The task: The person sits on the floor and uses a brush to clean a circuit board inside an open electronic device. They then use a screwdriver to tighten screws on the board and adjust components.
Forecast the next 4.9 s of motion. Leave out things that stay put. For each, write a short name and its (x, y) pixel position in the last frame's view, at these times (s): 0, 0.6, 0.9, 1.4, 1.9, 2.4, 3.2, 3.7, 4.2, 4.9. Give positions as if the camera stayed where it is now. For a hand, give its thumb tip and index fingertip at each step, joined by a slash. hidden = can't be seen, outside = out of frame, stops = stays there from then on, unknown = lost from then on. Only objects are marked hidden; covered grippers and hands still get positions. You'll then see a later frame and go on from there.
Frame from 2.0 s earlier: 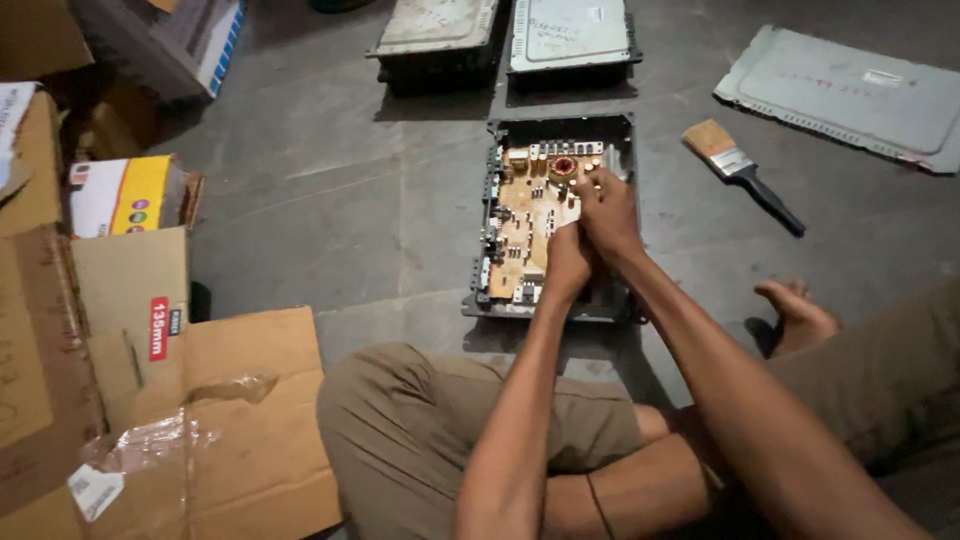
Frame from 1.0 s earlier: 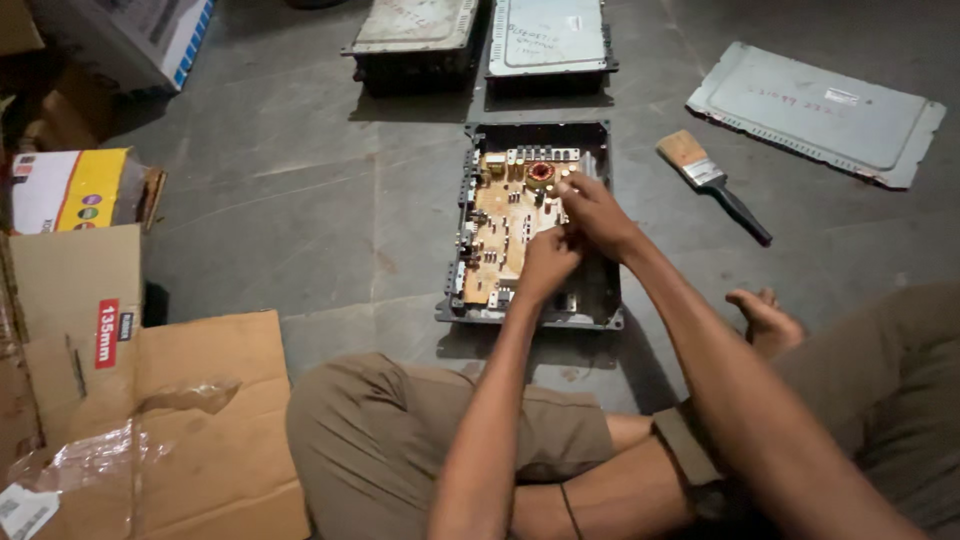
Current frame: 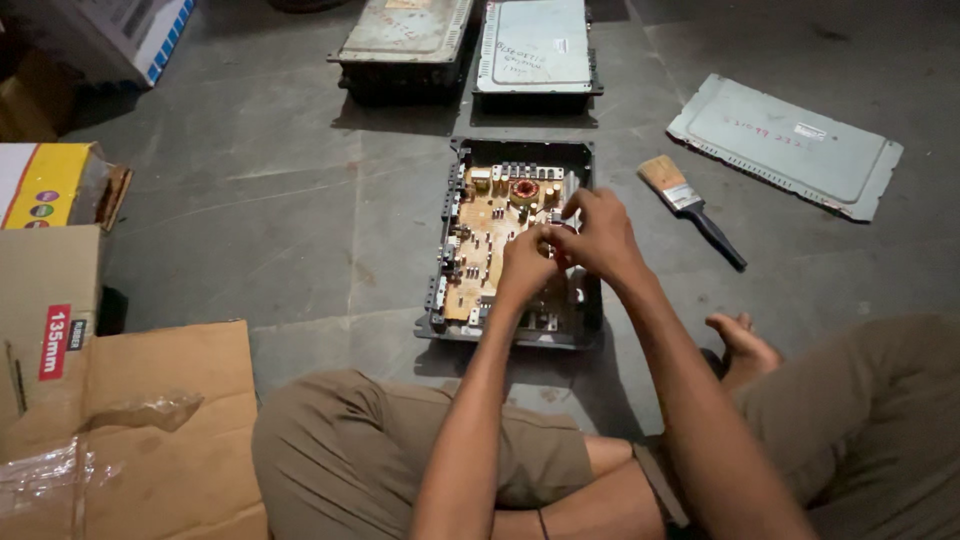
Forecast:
red-handled screwdriver: (566, 229) (565, 235) (566, 241) (573, 257) (573, 261) (592, 256) (601, 256) stops
left hand: (562, 260)/(560, 243) (562, 252)/(557, 240) (554, 258)/(558, 246) (564, 277)/(560, 267) (558, 279)/(556, 275) (571, 283)/(559, 281) (570, 281)/(559, 271) (576, 279)/(564, 273) (565, 271)/(564, 268) (574, 269)/(557, 267)
right hand: (550, 231)/(575, 214) (564, 232)/(570, 223) (553, 245)/(567, 227) (573, 254)/(579, 235) (576, 258)/(574, 235) (606, 247)/(607, 228) (617, 244)/(623, 230) stops

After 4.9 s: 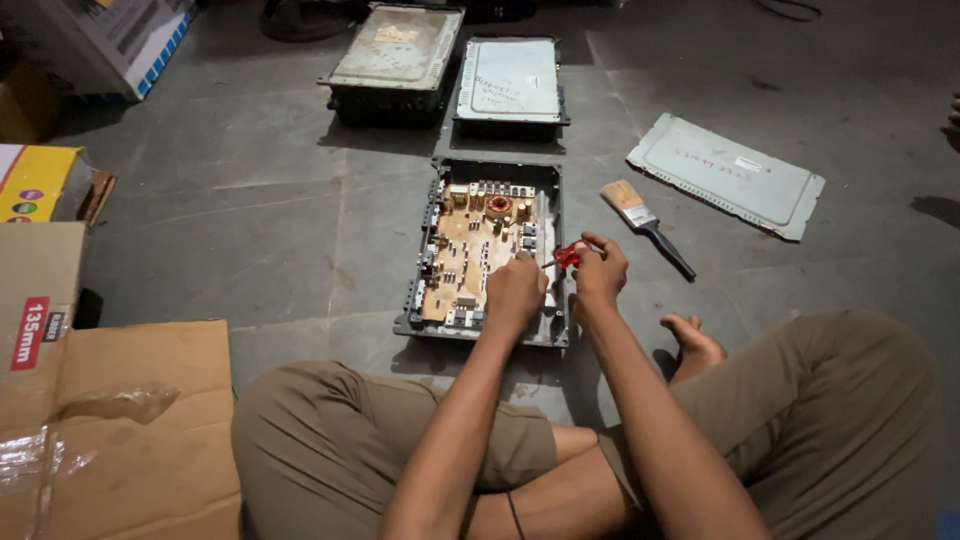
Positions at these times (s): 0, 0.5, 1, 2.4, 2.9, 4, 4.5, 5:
red-handled screwdriver: (566, 256) (562, 250) (552, 237) (545, 233) (533, 223) hidden hidden hidden
left hand: (538, 269)/(523, 267) (428, 209)/(432, 215) (381, 254)/(385, 249) (377, 255)/(384, 245) (399, 255)/(407, 247) (379, 252)/(385, 242) (373, 252)/(376, 239) (370, 254)/(372, 245)
right hand: (582, 245)/(584, 235) (575, 243)/(582, 230) (562, 235)/(569, 217) (541, 231)/(548, 214) (515, 227)/(536, 223) (527, 211)/(520, 226) (528, 214)/(526, 218) (544, 206)/(534, 221)

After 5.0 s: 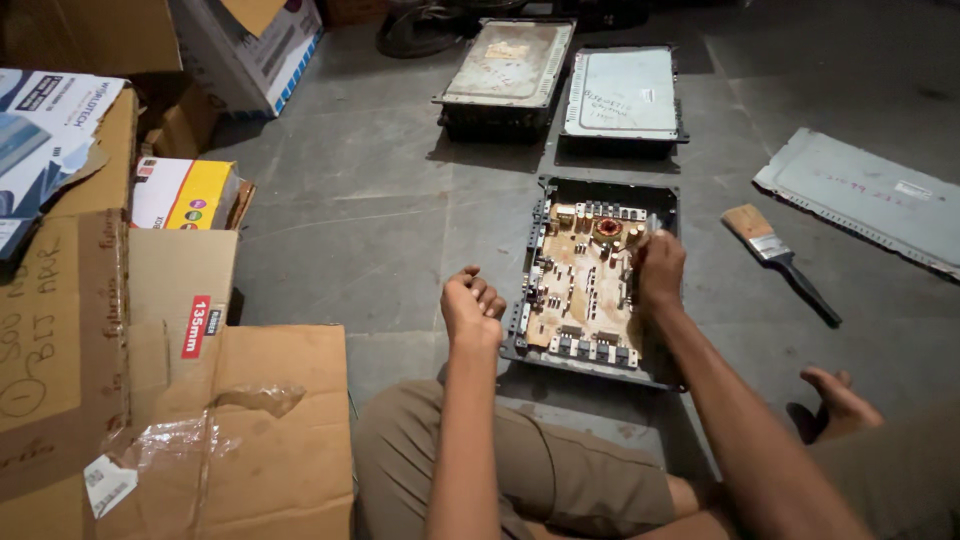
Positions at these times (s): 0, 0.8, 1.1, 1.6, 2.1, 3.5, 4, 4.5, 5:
left hand: (470, 276)/(472, 268) (475, 268)/(478, 260) (479, 268)/(483, 259) (479, 264)/(484, 258) (481, 265)/(488, 261) (491, 262)/(498, 260) (491, 264)/(499, 261) (493, 258)/(500, 258) (498, 255)/(504, 258)
right hand: (655, 233)/(641, 249) (637, 228)/(638, 233) (652, 233)/(632, 232) (650, 230)/(627, 230) (664, 225)/(631, 232) (625, 243)/(634, 241) (635, 253)/(623, 231) (634, 253)/(627, 233) (626, 249)/(635, 238)

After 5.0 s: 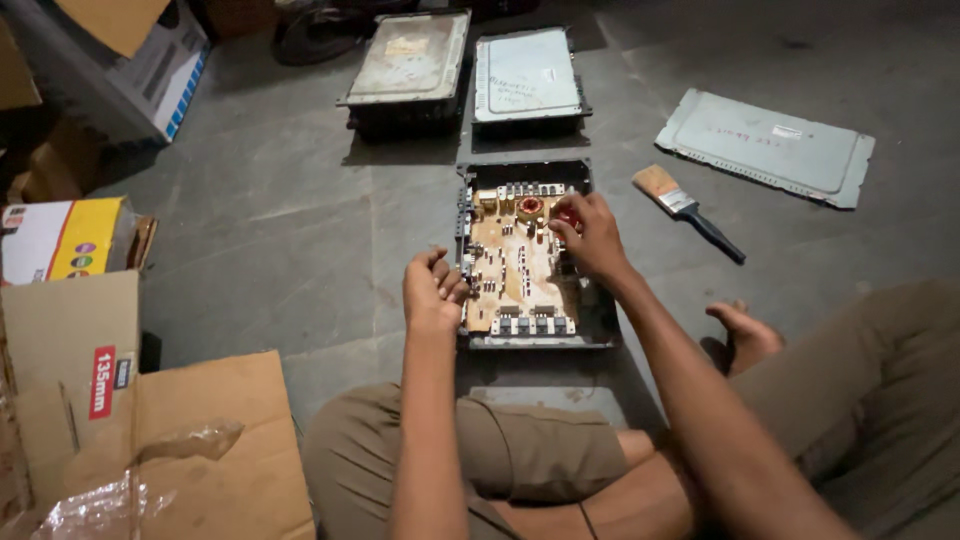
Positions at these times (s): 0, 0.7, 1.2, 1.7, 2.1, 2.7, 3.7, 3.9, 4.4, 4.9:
red-handled screwdriver: (567, 222) (559, 224) (578, 226) (600, 220) hidden hidden hidden hidden hidden hidden
open black casing with circuit board: (533, 253) (533, 253) (533, 253) (533, 253) (533, 253) (533, 253) (541, 257) stops
left hand: (434, 249)/(441, 250) (436, 252)/(440, 252) (432, 247)/(438, 252) (428, 249)/(434, 252) (428, 250)/(435, 252) (431, 260)/(443, 262) (513, 297)/(509, 303) (539, 308)/(530, 316) (573, 353)/(545, 335) (563, 365)/(537, 333)
right hand: (557, 224)/(564, 212) (545, 241)/(557, 208) (582, 228)/(568, 210) (607, 204)/(599, 194) (571, 241)/(584, 238) (574, 245)/(576, 241) (611, 279)/(626, 249) (617, 297)/(632, 252) (628, 317)/(636, 294) (624, 318)/(630, 297)

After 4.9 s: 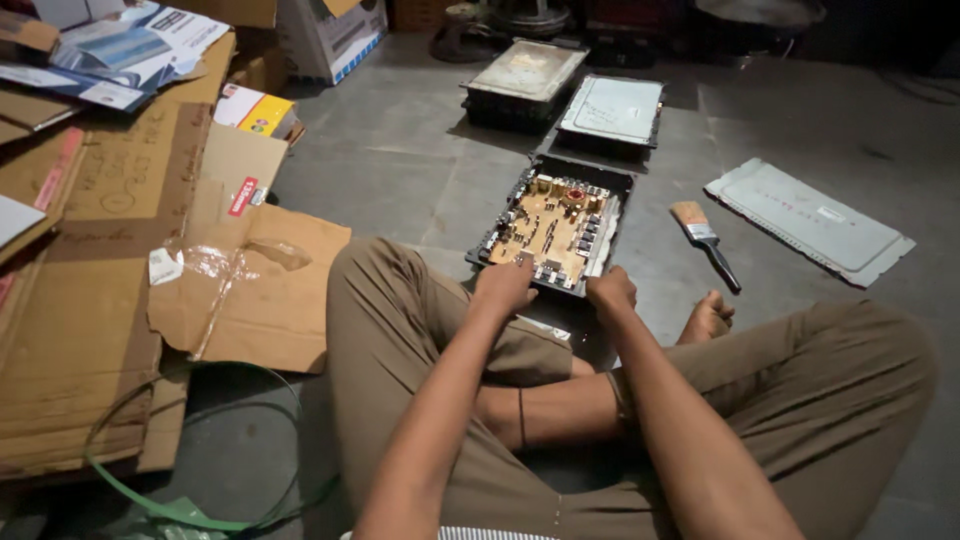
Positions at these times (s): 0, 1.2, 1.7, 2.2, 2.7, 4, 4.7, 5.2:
red-handled screwdriver: hidden (594, 311) (618, 212) (598, 193) (601, 191) (582, 188) stops
open black casing with circuit board: (555, 226) (546, 249) (551, 244) stops
left hand: (533, 295)/(523, 266) (549, 257)/(535, 250) (526, 225)/(523, 224) (520, 218)/(520, 224) (528, 228)/(527, 234) (531, 230)/(531, 236) stops
right hand: (596, 283)/(609, 274) (603, 284)/(606, 292) (610, 211)/(621, 203) (590, 197)/(605, 185) (593, 194)/(608, 181) (593, 172)/(587, 175) stops

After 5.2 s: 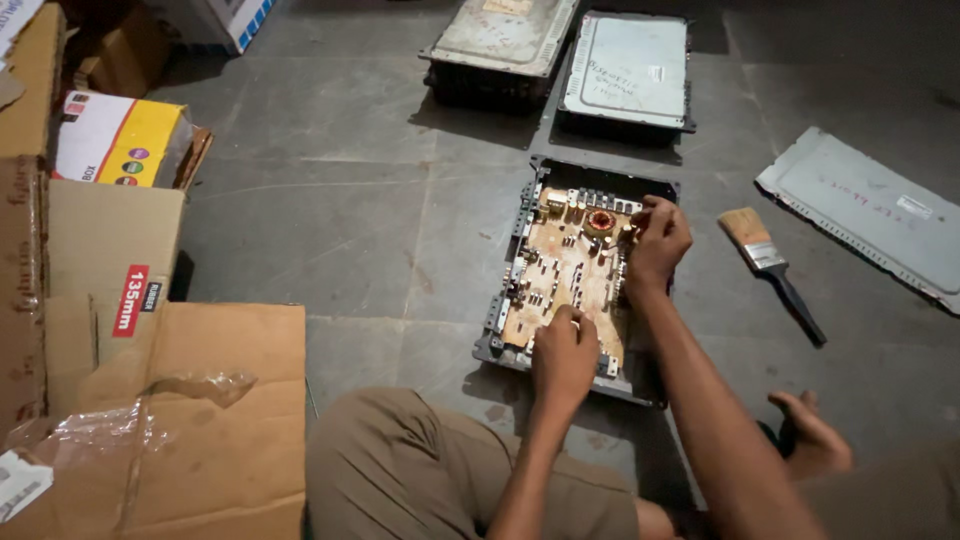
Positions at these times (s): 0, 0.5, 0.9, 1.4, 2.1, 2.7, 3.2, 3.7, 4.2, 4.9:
right hand: (662, 201)/(642, 203) (661, 198)/(643, 213) (652, 199)/(645, 218) (663, 200)/(651, 209) (654, 193)/(665, 206) (641, 209)/(652, 191) (662, 212)/(658, 198) (656, 214)/(645, 209) (654, 229)/(644, 197) (637, 222)/(642, 208)

